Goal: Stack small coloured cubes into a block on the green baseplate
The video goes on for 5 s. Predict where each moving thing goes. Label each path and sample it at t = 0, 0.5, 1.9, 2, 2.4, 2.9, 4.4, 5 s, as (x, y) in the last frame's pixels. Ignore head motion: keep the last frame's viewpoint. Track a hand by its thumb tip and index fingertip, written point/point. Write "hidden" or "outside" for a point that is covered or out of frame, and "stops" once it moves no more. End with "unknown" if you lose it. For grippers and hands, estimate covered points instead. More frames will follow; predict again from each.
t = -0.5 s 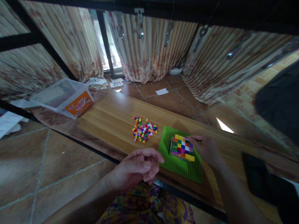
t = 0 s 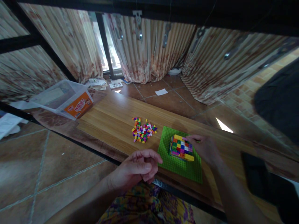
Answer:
left hand: (152, 168)/(161, 163) (151, 161)/(157, 158) (135, 146)/(136, 143) (135, 146)/(137, 143) (135, 145)/(136, 142) (135, 145)/(136, 143) (142, 151)/(143, 154) (135, 141)/(136, 139)
right hand: (186, 137)/(183, 139) (193, 137)/(188, 138) (149, 142)/(144, 140) (146, 142)/(142, 140) (145, 141)/(144, 143) (150, 144)/(148, 146) (154, 155)/(151, 155) (149, 142)/(147, 139)

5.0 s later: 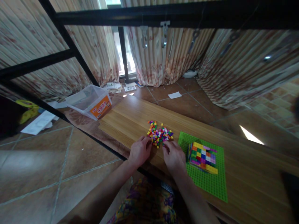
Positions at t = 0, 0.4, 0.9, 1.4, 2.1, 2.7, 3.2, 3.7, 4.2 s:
small dark green cube: (167, 151) (169, 154) (173, 160) (202, 172) (204, 161) stops
left hand: (151, 144)/(152, 143) (150, 145)/(151, 143) (171, 164)/(174, 160) (198, 174)/(199, 177) (204, 162)/(204, 165) stops
right hand: (165, 146)/(163, 143) (163, 144)/(160, 145) (175, 159)/(172, 156) (209, 178)/(205, 171) (234, 190)/(228, 185) (229, 190)/(223, 185) (231, 191)/(224, 186) (229, 191)/(222, 185) (227, 188)/(221, 184)

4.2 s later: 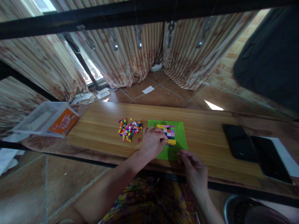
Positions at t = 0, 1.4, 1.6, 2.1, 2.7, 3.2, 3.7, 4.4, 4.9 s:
small coloured cube: hidden hidden (132, 133) (145, 136) (165, 140) (165, 141) (165, 141) hidden hidden
small yellow cube: hidden hidden hidden hidden hidden hidden hidden (128, 139) (142, 137)
left hand: (166, 140)/(167, 143) (132, 136)/(133, 135) (132, 135)/(134, 134) (145, 137)/(148, 137) (164, 141)/(166, 141) (164, 141)/(166, 143) (164, 141)/(165, 142) (128, 142)/(129, 140) (134, 139)/(135, 139)
right hand: (181, 153)/(181, 152) (177, 162)/(178, 159) stops

